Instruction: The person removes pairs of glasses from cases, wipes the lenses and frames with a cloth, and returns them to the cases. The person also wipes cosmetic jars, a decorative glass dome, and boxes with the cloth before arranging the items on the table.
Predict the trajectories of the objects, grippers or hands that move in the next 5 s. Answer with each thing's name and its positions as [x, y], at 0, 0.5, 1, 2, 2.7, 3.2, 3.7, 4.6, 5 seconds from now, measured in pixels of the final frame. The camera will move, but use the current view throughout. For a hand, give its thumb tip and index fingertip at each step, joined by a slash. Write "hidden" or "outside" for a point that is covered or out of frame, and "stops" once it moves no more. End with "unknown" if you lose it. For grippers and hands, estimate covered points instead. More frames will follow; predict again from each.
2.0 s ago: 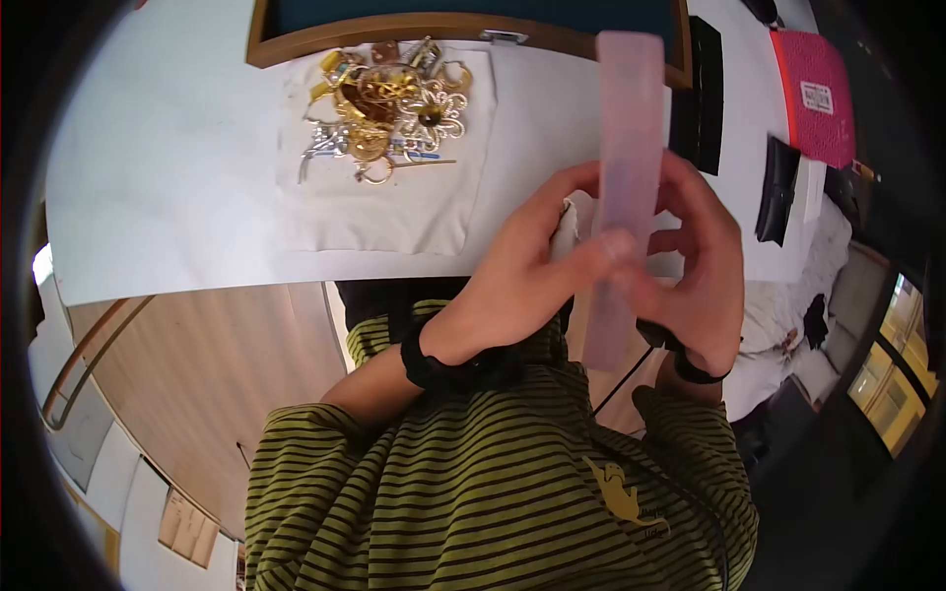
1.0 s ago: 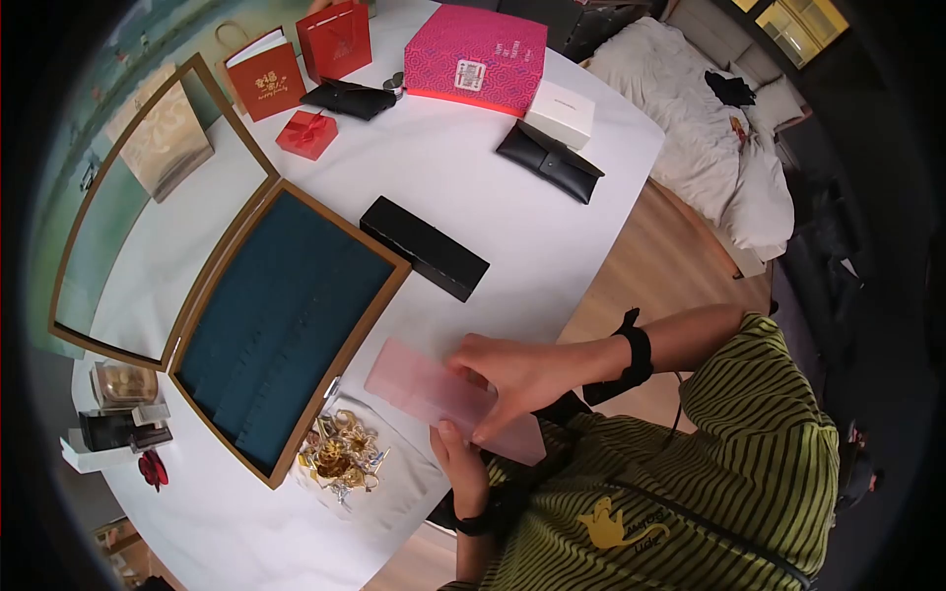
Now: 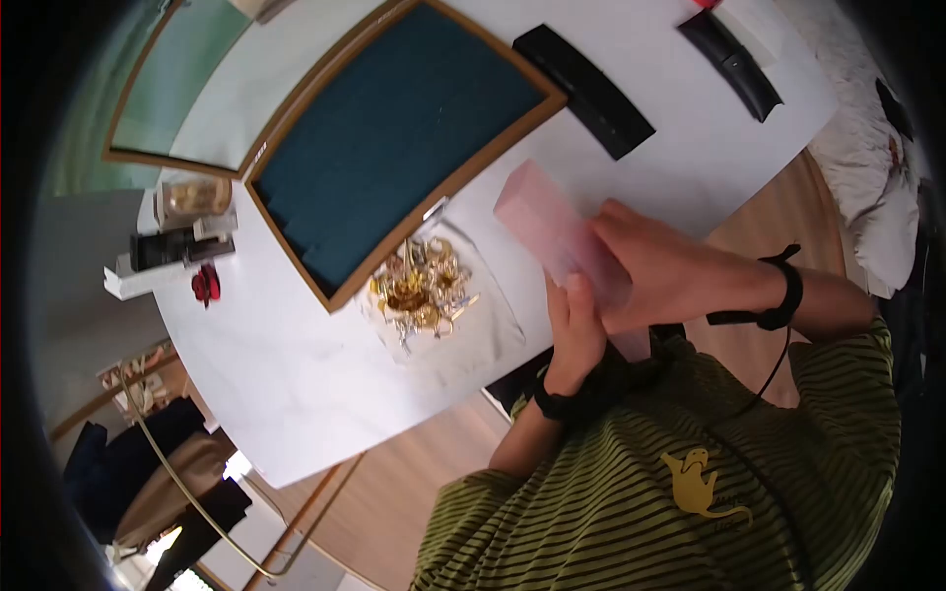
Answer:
translucent pink glasses case: [572, 254] [561, 260] [560, 263] [554, 260] [563, 246] [569, 244] [550, 259] [527, 246] [527, 246]
thin dark-framed glasses: hidden hidden hidden [584, 255] [584, 250] [587, 247] [564, 260] stops
small white cleaning cloth: hidden hidden [546, 273] [540, 275] [545, 272] [535, 286] [554, 311] stops
left hand: [556, 272]/[571, 242] [555, 273]/[564, 228] [551, 274]/[557, 228] [574, 267]/[547, 233] [504, 259]/[531, 229] [548, 270]/[538, 277] [546, 293]/[536, 307] [545, 308]/[544, 305] [559, 313]/[547, 296]
right hand: [608, 314]/[599, 253] [605, 311]/[581, 241] [575, 265]/[545, 204] [634, 260]/[585, 223] [650, 191]/[603, 162] [635, 182]/[601, 165] [612, 210]/[584, 181] [602, 237]/[590, 219] [574, 264]/[576, 239]

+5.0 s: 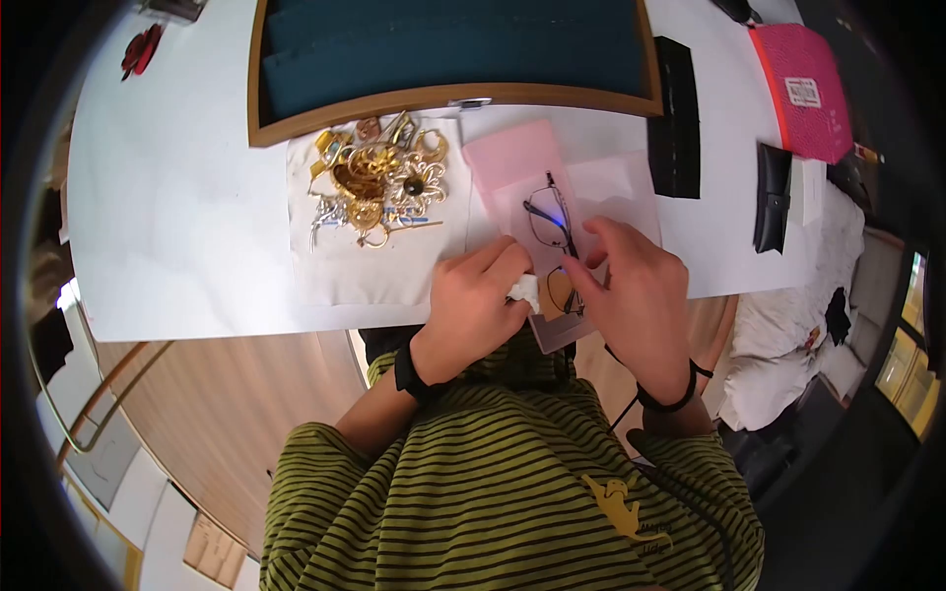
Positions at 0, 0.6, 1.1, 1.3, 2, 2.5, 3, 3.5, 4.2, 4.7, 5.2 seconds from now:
thin dark-framed glasses: [560, 248] [569, 248] [572, 251] [583, 256] [598, 269] [565, 275] [567, 273] [571, 283] [536, 295] [532, 296] [542, 299]
small white cleaning cloth: [525, 291] [518, 285] [535, 249] [541, 261] [531, 264] [546, 234] [580, 250] [564, 284] [593, 231] [594, 215] [604, 232]
left hand: [515, 295]/[522, 273] [510, 275]/[518, 277] [532, 258]/[562, 202] [556, 267]/[578, 219] [529, 243]/[564, 215] [537, 242]/[533, 216] [547, 252]/[561, 242] [554, 264]/[558, 261] [529, 234]/[546, 271] [531, 251]/[545, 274] [550, 260]/[564, 277]
right hand: [573, 260]/[594, 240] [576, 254]/[588, 256] [569, 287]/[577, 276] [578, 282]/[585, 268] [595, 286]/[604, 240] [556, 296]/[560, 209] [573, 282]/[575, 267] [575, 283]/[574, 275] [582, 263]/[600, 232] [575, 221]/[591, 193] [584, 238]/[599, 209]

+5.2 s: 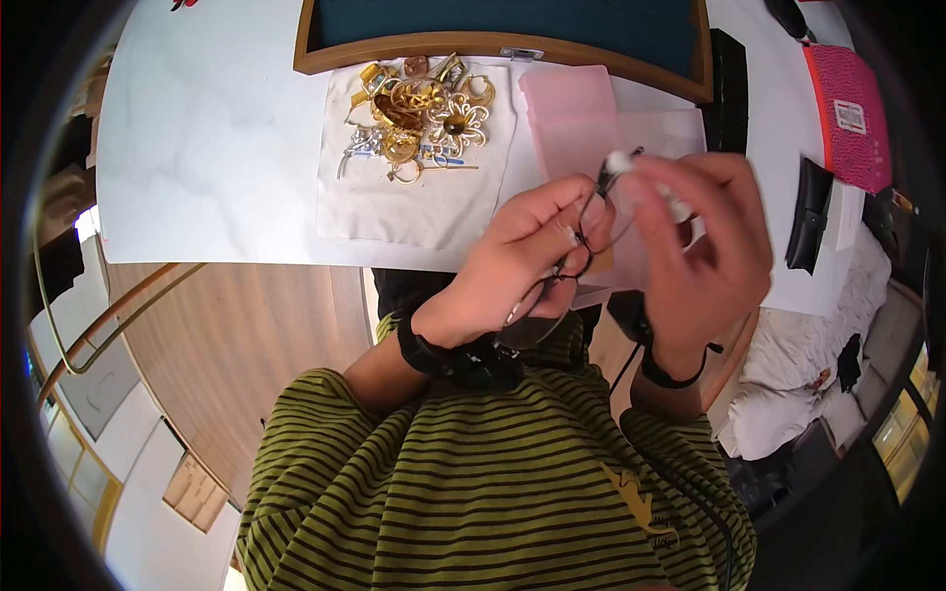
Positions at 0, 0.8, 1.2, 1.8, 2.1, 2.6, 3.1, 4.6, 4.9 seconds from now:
thin dark-framed glasses: [573, 254] [554, 237] [545, 227] [522, 202] [520, 199] [509, 207] [527, 200] [590, 195] [590, 212]
small white cleaning cloth: [650, 185] [596, 278] [558, 260] [502, 279] [515, 233] [541, 269] [547, 294] [610, 253] [618, 269]
left hand: [589, 211]/[601, 231] [570, 194]/[572, 217] [548, 177]/[564, 198] [523, 154]/[535, 177] [515, 160]/[532, 183] [474, 141]/[500, 174] [492, 144]/[516, 174] [526, 158]/[547, 158] [497, 126]/[510, 98]
right hand: [627, 190]/[647, 158] [582, 277]/[605, 249] [558, 263]/[554, 236] [508, 299]/[487, 287] [516, 276]/[503, 240] [514, 294]/[546, 258] [552, 309]/[523, 283] [637, 225]/[609, 270] [639, 233]/[622, 293]

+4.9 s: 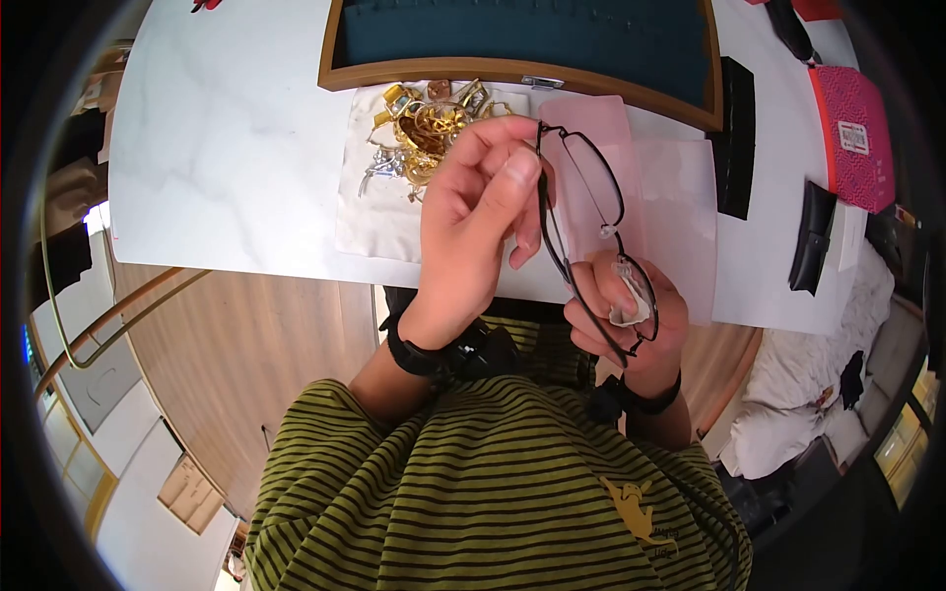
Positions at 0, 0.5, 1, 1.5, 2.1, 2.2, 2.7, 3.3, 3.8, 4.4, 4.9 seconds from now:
thin dark-framed glasses: [606, 244] [604, 244] [564, 237] [566, 233] [604, 223] [604, 223] [607, 224] [582, 219] [569, 215] [598, 291] [598, 301]
small white cleaning cloth: [630, 297] [637, 292] [580, 283] [596, 270] [626, 257] [628, 260] [638, 263] [635, 264] [658, 267] [665, 269] [639, 235]
left hand: [523, 159]/[534, 131] [528, 158]/[535, 149] [499, 136]/[531, 191] [530, 151]/[547, 190] [616, 307]/[609, 216] [616, 278]/[602, 221] [597, 249]/[577, 235] [587, 241]/[589, 224] [570, 214]/[581, 208] [604, 285]/[619, 285] [601, 318]/[602, 320]
right hand: [651, 263]/[633, 320] [647, 253]/[641, 305] [597, 265]/[569, 261] [590, 279]/[608, 246] [622, 255]/[622, 223] [620, 256]/[620, 224] [636, 266]/[629, 226] [627, 258]/[621, 223] [647, 251]/[648, 227] [650, 281]/[673, 245] [632, 249]/[631, 225]

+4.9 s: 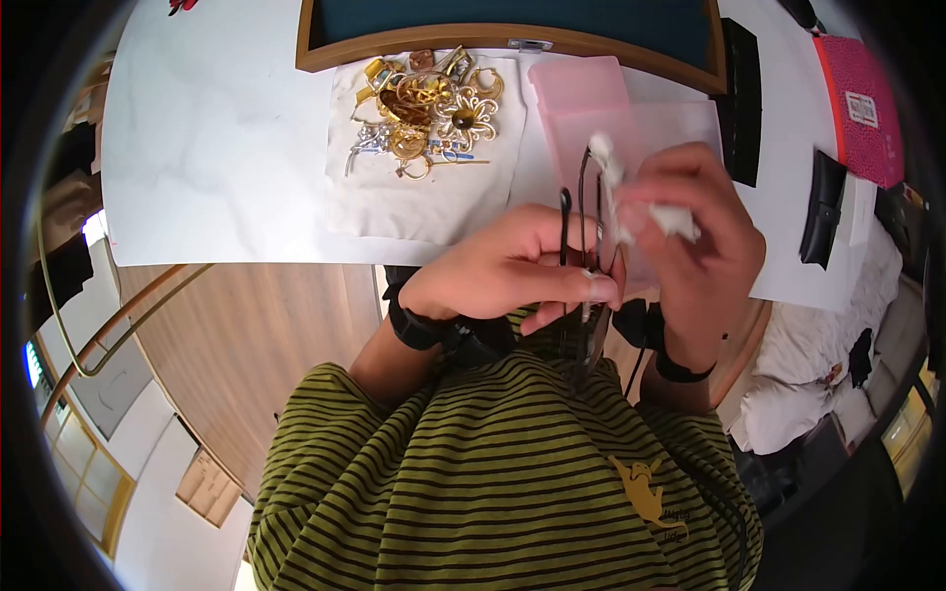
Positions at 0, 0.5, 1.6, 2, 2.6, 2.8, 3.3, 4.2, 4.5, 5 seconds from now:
thin dark-framed glasses: [597, 273] [547, 185] [605, 196] [627, 234] [626, 259] [616, 265] [611, 267] [594, 192] stops
small white cleaning cloth: [639, 199] [605, 228] [769, 285] [698, 342] [686, 260] [677, 267] [670, 269] [628, 225] [632, 228] [645, 257]
left hand: [601, 291]/[602, 293] [547, 171]/[570, 176] [599, 208]/[590, 202] [634, 256]/[640, 247] [617, 277]/[631, 235] [614, 271]/[619, 233] [602, 260]/[584, 236] [588, 209]/[571, 212] stops
right hand: [631, 216]/[628, 188] [620, 228]/[602, 215] [790, 295]/[786, 276] [713, 300]/[718, 321] [623, 287]/[641, 261] [617, 295]/[639, 273] [600, 294]/[626, 279] [589, 209]/[621, 213] [592, 212]/[625, 212] [604, 232]/[637, 232]

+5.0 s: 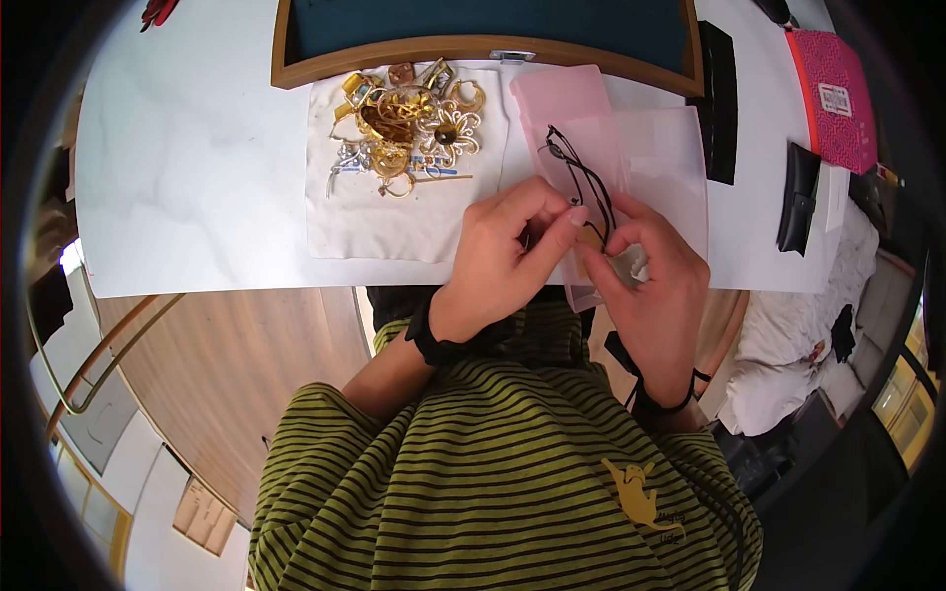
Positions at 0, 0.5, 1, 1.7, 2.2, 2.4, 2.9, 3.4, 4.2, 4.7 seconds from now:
translucent pink glasses case: [606, 180] [606, 180] [593, 189] [570, 173] [586, 187] [598, 208] [799, 192] [746, 32] [760, 32] [760, 32]
thin dark-framed glasses: [587, 199] [581, 205] [577, 201] [583, 186] [590, 205] [595, 225] [796, 196] hidden hidden [774, 50]
small white cleaning cloth: [634, 263] [754, 257] [694, 255] hidden hidden hidden hidden hidden hidden hidden
left hand: [576, 219]/[558, 224] [571, 215]/[555, 228] [568, 204]/[553, 218] [561, 208]/[542, 237] [560, 216]/[529, 249] [559, 214]/[523, 254] [569, 215]/[535, 246] [569, 214]/[540, 245] [578, 212]/[556, 239] [576, 215]/[555, 243]
right hand: [593, 241]/[625, 239] [794, 226]/[785, 207] [652, 246]/[663, 222] [577, 228]/[595, 217] [563, 263]/[642, 231] [595, 280]/[649, 254] [781, 220]/[813, 221] [740, 51]/[773, 67] [725, 145]/[745, 119] [731, 128]/[751, 134]

